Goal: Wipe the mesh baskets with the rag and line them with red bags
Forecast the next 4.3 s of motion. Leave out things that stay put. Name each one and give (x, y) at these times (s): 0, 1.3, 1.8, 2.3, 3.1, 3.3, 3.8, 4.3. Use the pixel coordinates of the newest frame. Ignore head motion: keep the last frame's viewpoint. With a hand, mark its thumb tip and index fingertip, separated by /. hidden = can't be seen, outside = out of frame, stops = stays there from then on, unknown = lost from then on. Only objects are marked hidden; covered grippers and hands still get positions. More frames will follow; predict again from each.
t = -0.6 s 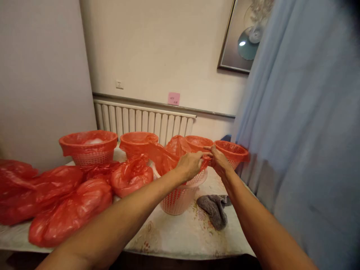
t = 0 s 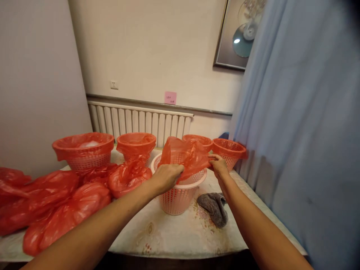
white mesh basket: (178, 187) (178, 187) (175, 189) (176, 205) (177, 204) (177, 203) (179, 203) (179, 201)
red plastic bag: (186, 157) (181, 172) (179, 169) (183, 189) (184, 195) (183, 195) (182, 192) (181, 191)
left hand: (181, 173)/(182, 175) (156, 185)/(156, 188) unknown
right hand: (207, 161)/(206, 156) (207, 177)/(206, 174) (204, 170)/(203, 165) (210, 181)/(207, 177) (210, 183)/(207, 180) stops

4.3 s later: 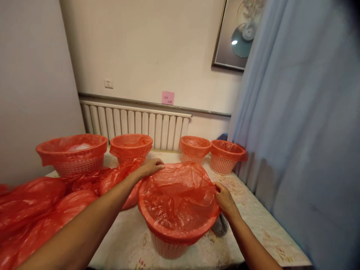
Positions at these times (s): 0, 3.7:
white mesh basket: (175, 214) (186, 217)
red plastic bag: (178, 200) (186, 214)
left hand: (165, 165)/(163, 167) (152, 193)/(150, 177)
right hand: (210, 190)/(207, 187) outside/(198, 254)

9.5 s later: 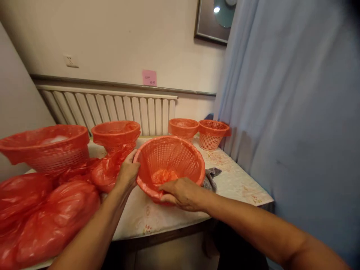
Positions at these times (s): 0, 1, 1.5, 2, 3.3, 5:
red plastic bag: (170, 167) (166, 162) (168, 158) (169, 160) (168, 161) (168, 163)
right hand: (160, 197)/(159, 192) (183, 176)/(186, 173) (165, 180)/(170, 179) (188, 173)/(190, 171) (193, 168)/(193, 168) (205, 173)/(206, 174)

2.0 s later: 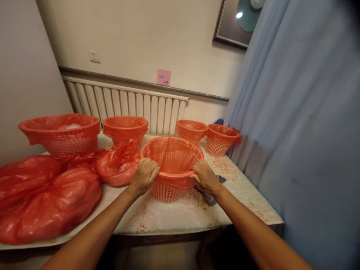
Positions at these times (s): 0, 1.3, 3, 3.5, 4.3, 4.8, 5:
left hand: (158, 166)/(155, 174) (161, 175)/(159, 181) (162, 175)/(159, 181) (162, 170)/(159, 178) (167, 176)/(164, 179) (173, 179)/(169, 183) (170, 175)/(166, 179)
right hand: (190, 176)/(192, 175) (196, 172)/(196, 172) (208, 180)/(210, 181) (190, 175)/(192, 178) (197, 180)/(199, 178) (178, 183)/(183, 181) (196, 180)/(198, 178)

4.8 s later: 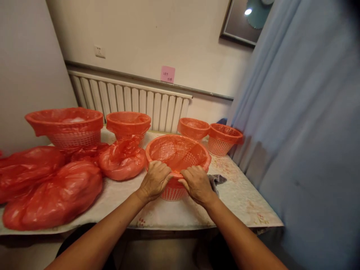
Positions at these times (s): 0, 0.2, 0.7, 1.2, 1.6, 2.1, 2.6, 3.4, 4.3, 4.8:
left hand: (174, 176)/(170, 179) (171, 172)/(166, 175) (178, 175)/(174, 179) (169, 166)/(171, 167) (174, 169)/(171, 175) (175, 172)/(176, 175) (168, 164)/(165, 171) (174, 169)/(172, 174) (182, 174)/(178, 176) (164, 162)/(165, 167)
right hand: (179, 179)/(183, 178) (197, 177)/(199, 176) (177, 178)/(182, 179) (185, 175)/(191, 177) (187, 176)/(191, 176) (176, 175)/(181, 179) (199, 174)/(200, 173) (202, 169)/(200, 165) (191, 176)/(193, 174) (200, 170)/(199, 170)

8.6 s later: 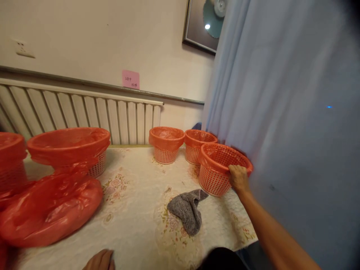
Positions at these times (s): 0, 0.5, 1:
right hand: (232, 170)/(230, 173) (221, 172)/(221, 162) (188, 215)/(184, 200)

